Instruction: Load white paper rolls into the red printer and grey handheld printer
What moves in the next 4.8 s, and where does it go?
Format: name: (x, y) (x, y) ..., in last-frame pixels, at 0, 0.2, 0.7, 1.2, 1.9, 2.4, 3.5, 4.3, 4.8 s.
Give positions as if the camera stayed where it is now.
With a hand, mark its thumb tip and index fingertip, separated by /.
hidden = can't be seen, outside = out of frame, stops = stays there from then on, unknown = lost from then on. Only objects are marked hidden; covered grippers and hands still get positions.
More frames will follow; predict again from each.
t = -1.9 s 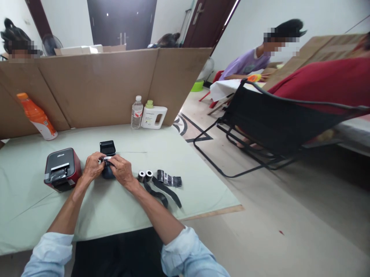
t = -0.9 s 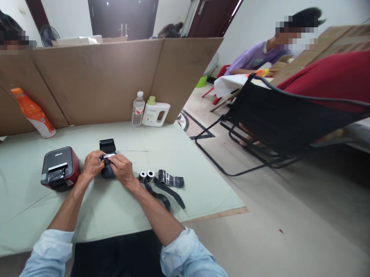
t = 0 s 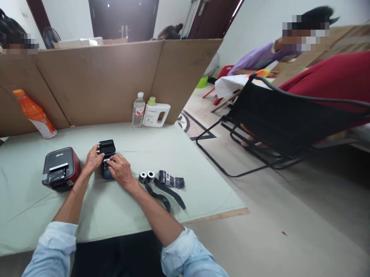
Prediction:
grey handheld printer: (108, 167) (108, 167) (108, 166) (108, 166) (108, 166) (109, 161) (154, 150) (153, 156) (153, 156)
left hand: (102, 154)/(101, 144) (100, 154)/(102, 144) (100, 163)/(105, 158) (104, 173)/(105, 160) (108, 178)/(105, 162) (110, 174)/(104, 149) (154, 164)/(150, 138) (145, 182)/(153, 177) (99, 176)/(101, 161)
right hand: (109, 166)/(105, 165) (109, 167)/(106, 165) (108, 169)/(107, 169) (110, 167)/(111, 158) (109, 169)/(112, 157) (106, 167)/(114, 150) (152, 150)/(155, 142) (153, 178)/(152, 168) (118, 183)/(119, 164)

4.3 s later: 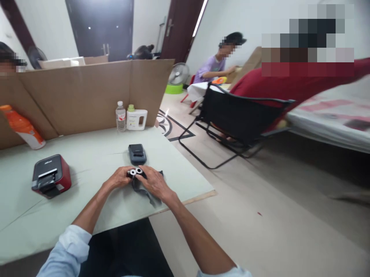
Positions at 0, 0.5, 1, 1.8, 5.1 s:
red and black printer: (51, 176) (51, 176) (50, 180) (99, 166) (100, 164)
left hand: (131, 180)/(138, 175) (87, 177)/(88, 163) (41, 182)/(45, 178) (98, 173)/(94, 162) (90, 177)/(91, 170)
right hand: (138, 175)/(137, 167) (105, 181)/(105, 164) (52, 201)/(57, 172) (102, 182)/(105, 162) unknown

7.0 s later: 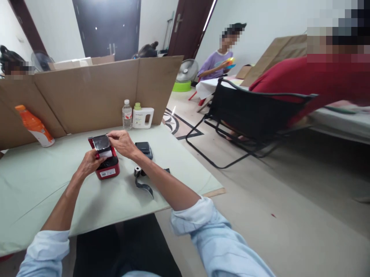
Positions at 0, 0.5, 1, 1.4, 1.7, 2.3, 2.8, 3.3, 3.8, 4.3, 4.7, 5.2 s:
white paper roll with dark tail: (138, 171) (138, 171) (138, 171) (131, 173) (136, 176) (136, 176) (136, 176) (133, 177) (130, 179) (130, 181) (128, 182) (126, 182)
white paper roll with dark tail: hidden hidden (144, 168) (134, 175) (129, 179) (143, 152) (145, 169) stops
wide paper roll with black outer layer: (105, 155) (126, 152) (129, 176) (122, 181) (113, 188) hidden hidden hidden (122, 180) (120, 181) (122, 183) (119, 182)
glossy black printed strip: (160, 171) (160, 171) (153, 167) (142, 177) stops
left hand: (107, 157)/(105, 155) (127, 154)/(130, 152) (132, 178)/(136, 167) (124, 185)/(129, 177) (116, 192)/(122, 180) (147, 155)/(148, 154) (143, 171)/(151, 165) (129, 176)/(131, 166) (126, 182)/(127, 174) (124, 184)/(127, 176) (127, 185)/(131, 181) (123, 185)/(126, 176)
right hand: (105, 138)/(104, 142) (156, 155)/(155, 152) (148, 166)/(146, 160) (136, 177)/(131, 175) (137, 173)/(131, 172) (149, 164)/(152, 144) (162, 172)/(160, 175) (178, 180)/(167, 177) (145, 187)/(143, 184) (145, 198)/(144, 202) (140, 205)/(138, 205) (141, 190)/(144, 182)

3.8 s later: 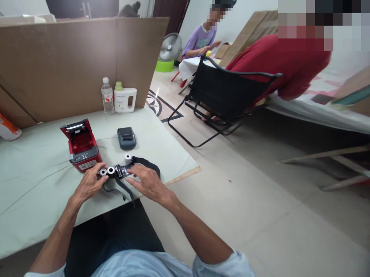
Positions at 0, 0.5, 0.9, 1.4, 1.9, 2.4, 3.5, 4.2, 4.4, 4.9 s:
wide paper roll with black outer layer: (103, 173) (101, 175) (103, 176) (100, 175) (99, 176) (98, 179) (92, 188) (95, 194) (94, 199) (95, 201)
left hand: (107, 175)/(108, 166) (105, 178)/(108, 168) (109, 178)/(112, 173) (105, 178)/(108, 168) (103, 184)/(100, 167) (100, 180)/(102, 172) (90, 199)/(92, 183) (97, 208)/(99, 177) (94, 215)/(100, 179) (96, 220)/(102, 180)
right hand: (127, 178)/(125, 175) (128, 188)/(127, 192) (122, 196)/(121, 197) (124, 180)/(126, 172) (123, 180)/(123, 177) (122, 182)/(123, 177) (95, 182)/(90, 180) (100, 193)/(97, 194) (97, 199)/(95, 198) (98, 201)/(96, 201)

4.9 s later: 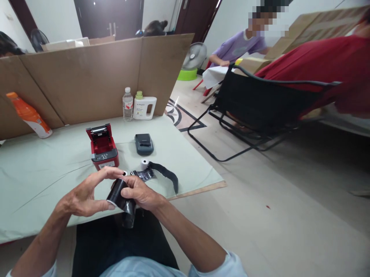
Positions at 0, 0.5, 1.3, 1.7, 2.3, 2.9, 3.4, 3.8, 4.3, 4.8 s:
wide paper roll with black outer layer: (117, 193) (118, 193) (121, 194) (120, 202) (117, 209) (117, 210) (117, 210) (116, 206) (105, 170) (100, 147)
left hand: (118, 210)/(124, 176) (119, 212)/(125, 171) (118, 212)/(120, 173) (112, 212)/(134, 189) (110, 218)/(133, 195) (109, 219)/(130, 192) (110, 225)/(123, 194) (109, 212)/(132, 191) (105, 175)/(107, 168) (99, 148)/(101, 144)
right hand: (121, 193)/(116, 194) (124, 192)/(118, 194) (125, 196)/(118, 196) (118, 205)/(113, 201) (119, 212)/(114, 206) (119, 214)/(115, 208) (121, 214)/(121, 210) (118, 209)/(112, 203) (104, 173)/(103, 169) (102, 167)/(99, 160)

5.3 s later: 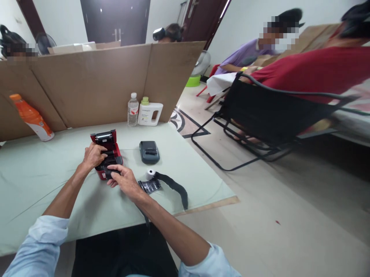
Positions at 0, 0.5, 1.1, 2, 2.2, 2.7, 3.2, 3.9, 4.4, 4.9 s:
red and black printer: (108, 158) (108, 158) (108, 158) (108, 159) (108, 159) (108, 160) (99, 162) (72, 166) stops
left hand: (105, 154)/(109, 150) (96, 146)/(89, 134) (99, 172)/(99, 157) (101, 173)/(101, 160) (101, 173)/(100, 161) (101, 174)/(98, 155) (95, 176)/(89, 158) (67, 182)/(59, 165) (60, 181)/(54, 163) (117, 172)/(119, 162)
right hand: (108, 173)/(106, 168) (108, 178)/(106, 174) (108, 180)/(106, 178) (119, 163)/(117, 156) (119, 163)/(116, 157) (119, 168)/(115, 156) (111, 168)/(107, 163) (79, 175)/(84, 172) (112, 140)/(105, 128) (163, 154)/(162, 151)

